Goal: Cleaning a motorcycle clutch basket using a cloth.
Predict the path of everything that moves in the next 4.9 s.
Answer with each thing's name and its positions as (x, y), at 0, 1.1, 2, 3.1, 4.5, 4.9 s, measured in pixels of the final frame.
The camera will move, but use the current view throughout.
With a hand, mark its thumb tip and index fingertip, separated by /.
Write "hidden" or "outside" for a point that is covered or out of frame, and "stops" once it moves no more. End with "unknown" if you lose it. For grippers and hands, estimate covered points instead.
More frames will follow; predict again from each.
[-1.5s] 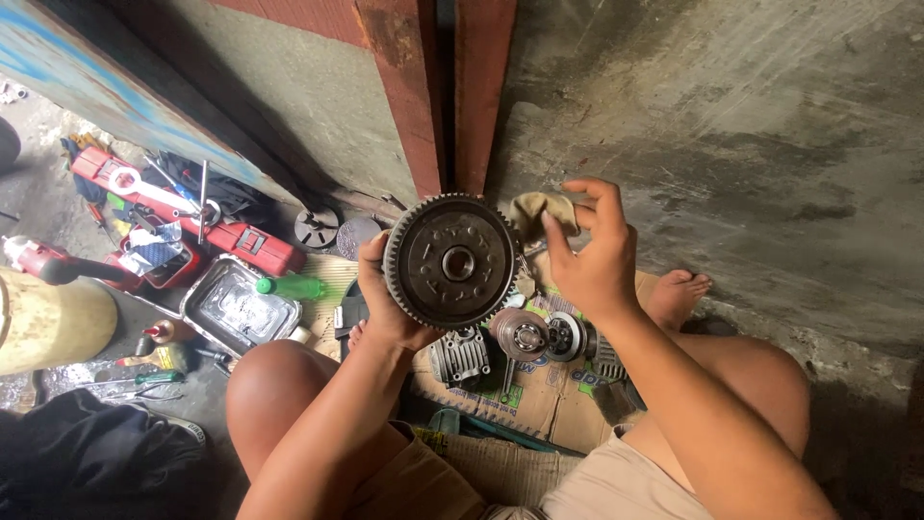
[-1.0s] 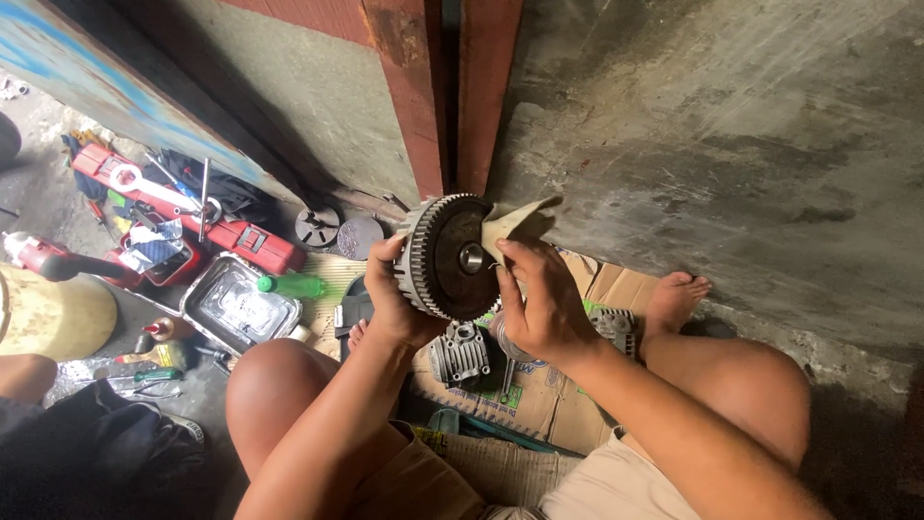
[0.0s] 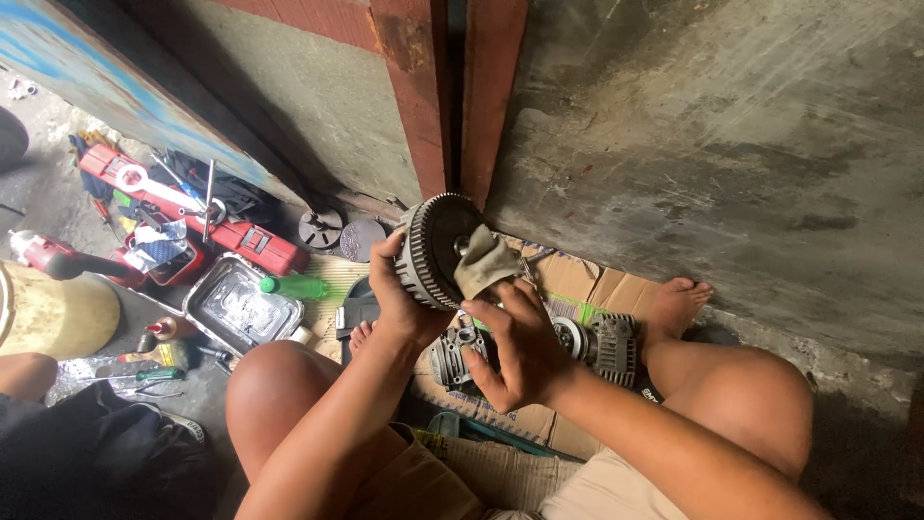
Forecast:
round metal clutch basket with gear teeth: (442, 251) (456, 251) (447, 245) (495, 289) (510, 295) (509, 306)
small beige cloth: (487, 263) (487, 263) (551, 230) (525, 240) (540, 237) (527, 233)
left hand: (388, 236)/(435, 220) (430, 236)/(457, 228) (400, 226)/(430, 221) (502, 286)/(509, 209) (496, 311)/(516, 223) (481, 311)/(512, 220)
right hand: (466, 351)/(462, 305) (483, 309)/(471, 264) (556, 230)/(561, 218) (533, 304)/(511, 233) (570, 246)/(544, 244) (591, 253)/(543, 244)

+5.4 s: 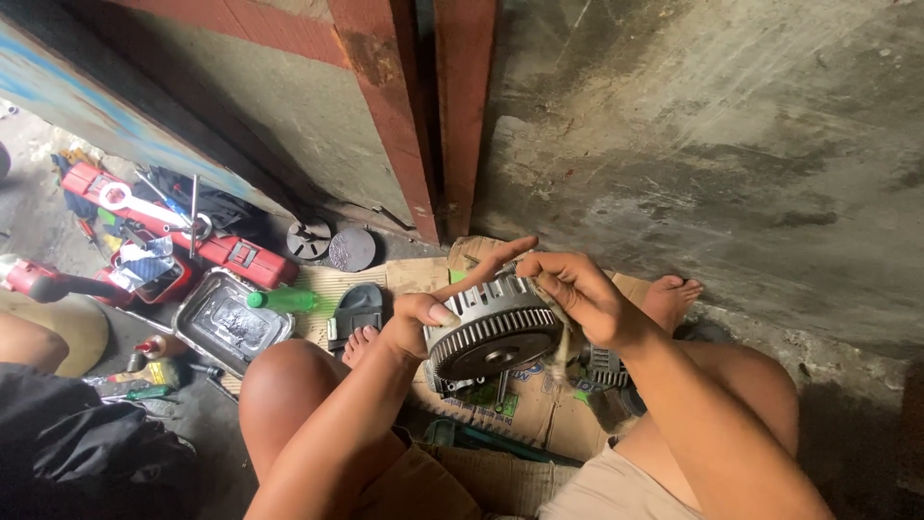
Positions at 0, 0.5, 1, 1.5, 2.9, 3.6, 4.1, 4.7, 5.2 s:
round metal clutch basket with gear teeth: (492, 328) (498, 315) (517, 247) (484, 258) (467, 257) stops
small beige cloth: (557, 329) (567, 331) (557, 274) (505, 288) (502, 274) (501, 276) (492, 295) stops
left hand: (440, 329)/(531, 234) (444, 317)/(551, 229) (466, 230)/(500, 239) (441, 226)/(484, 229) (423, 228)/(465, 226) (426, 218)/(468, 225) (433, 225)/(468, 228) (426, 222)/(463, 229) (427, 220)/(458, 226)
right hand: (550, 269)/(528, 292) (552, 281)/(543, 305) (575, 232)/(555, 271) (487, 285)/(496, 292) (484, 289)/(492, 260) (508, 281)/(500, 306) (475, 296)/(497, 298) (480, 285)/(495, 299) (481, 284)/(495, 301)

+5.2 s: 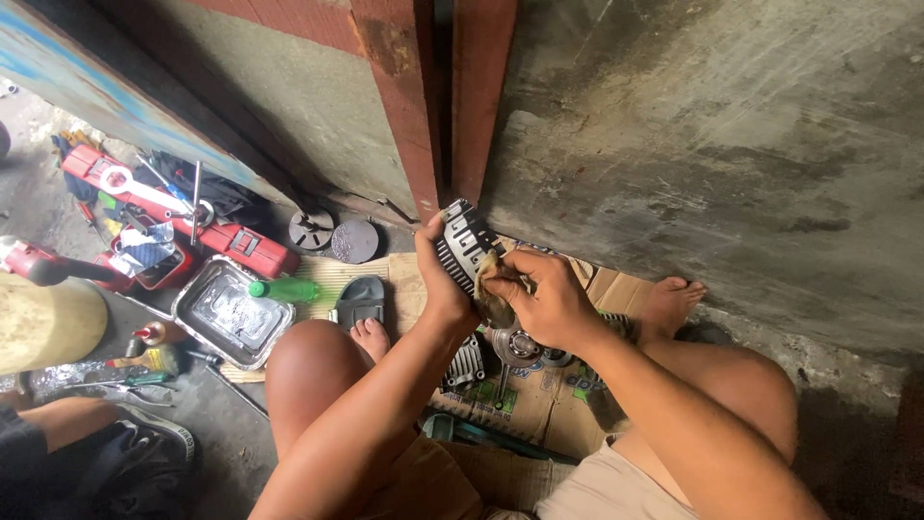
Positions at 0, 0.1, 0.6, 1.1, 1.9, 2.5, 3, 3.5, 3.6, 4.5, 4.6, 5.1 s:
small beige cloth: (494, 290) (492, 287) (505, 258) (502, 284) (497, 281) (493, 280) (495, 277) (500, 283) (500, 284) (488, 274) (490, 277) (494, 279)
left hand: (429, 212)/(460, 218) (425, 211)/(458, 215) (404, 201)/(448, 209) (416, 213)/(459, 218) (422, 214)/(459, 218) (412, 211)/(453, 215) (411, 210)/(451, 216) (415, 211)/(452, 217) stops
right hand: (484, 278)/(498, 295) (488, 267)/(505, 298) (503, 277)/(494, 276) (468, 295)/(500, 293) (473, 280)/(505, 292) (476, 274)/(501, 295) (475, 276)/(500, 291) (496, 251)/(514, 291) (493, 255)/(506, 288) (492, 296)/(470, 276) (497, 285)/(477, 273) (494, 278)/(479, 285)

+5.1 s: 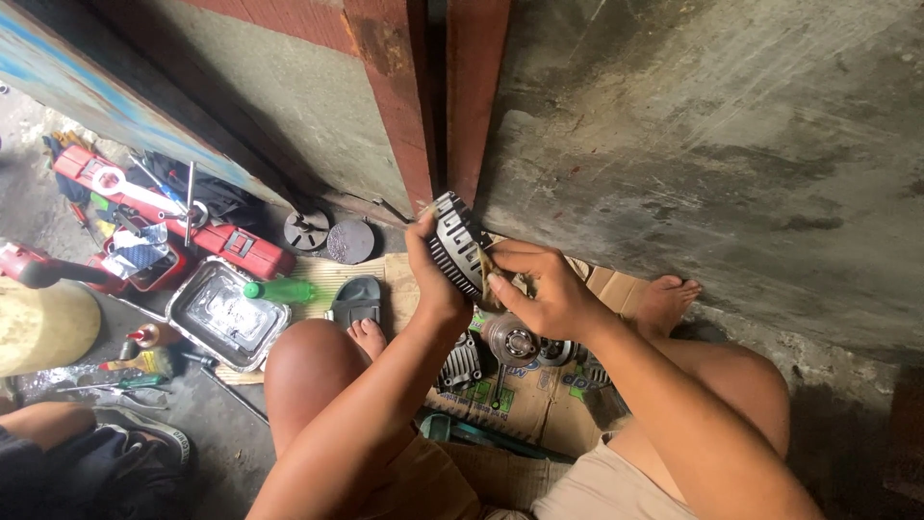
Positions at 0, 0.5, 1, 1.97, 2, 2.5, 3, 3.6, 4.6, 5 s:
small beige cloth: (491, 277) (490, 269) (491, 269) (494, 259) (492, 254) (491, 276) (491, 277) (483, 280) (472, 247) (486, 288)
left hand: (419, 210)/(452, 212) (421, 227)/(418, 211) (417, 219)/(422, 209) (425, 221)/(441, 211) (426, 222)/(440, 211) (437, 227)/(433, 212) (430, 227)/(449, 216) (390, 209)/(443, 204) (411, 219)/(456, 218) (440, 232)/(467, 233)
right hand: (491, 276)/(476, 284) (491, 272)/(488, 296) (501, 264)/(485, 287) (494, 273)/(484, 261) (492, 270)/(490, 257) (491, 266)/(490, 295) (482, 259)/(497, 300) (477, 303)/(504, 295) (474, 292)/(474, 277) (482, 265)/(470, 248)

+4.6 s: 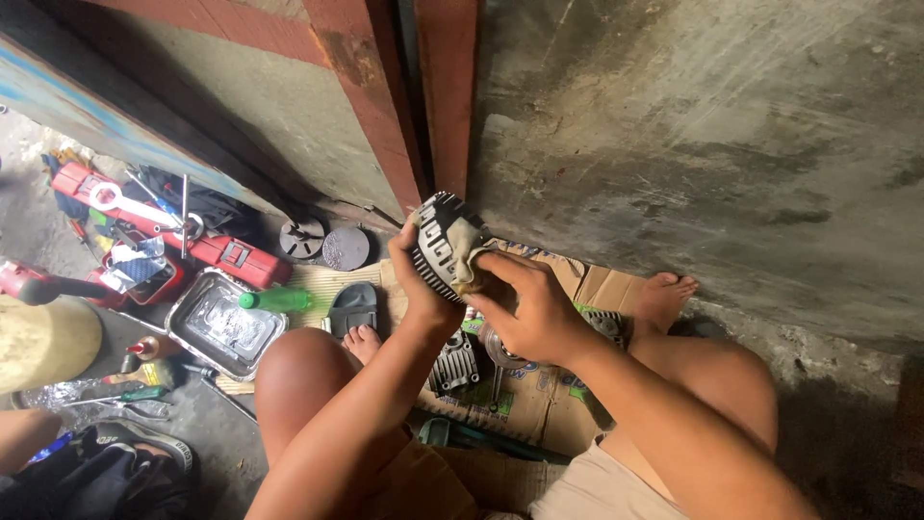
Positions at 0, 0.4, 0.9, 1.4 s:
round metal clutch basket with gear teeth: (445, 248) (469, 259) (481, 268) (484, 277)
small beige cloth: (465, 251) (478, 292) (512, 264) (502, 214)
left hand: (405, 225)/(449, 224) (435, 237)/(462, 238) (453, 230)/(464, 219) (459, 251)/(487, 241)
right hand: (467, 296)/(467, 281) (475, 270)/(462, 253) (527, 234)/(510, 215) (525, 259)/(518, 217)

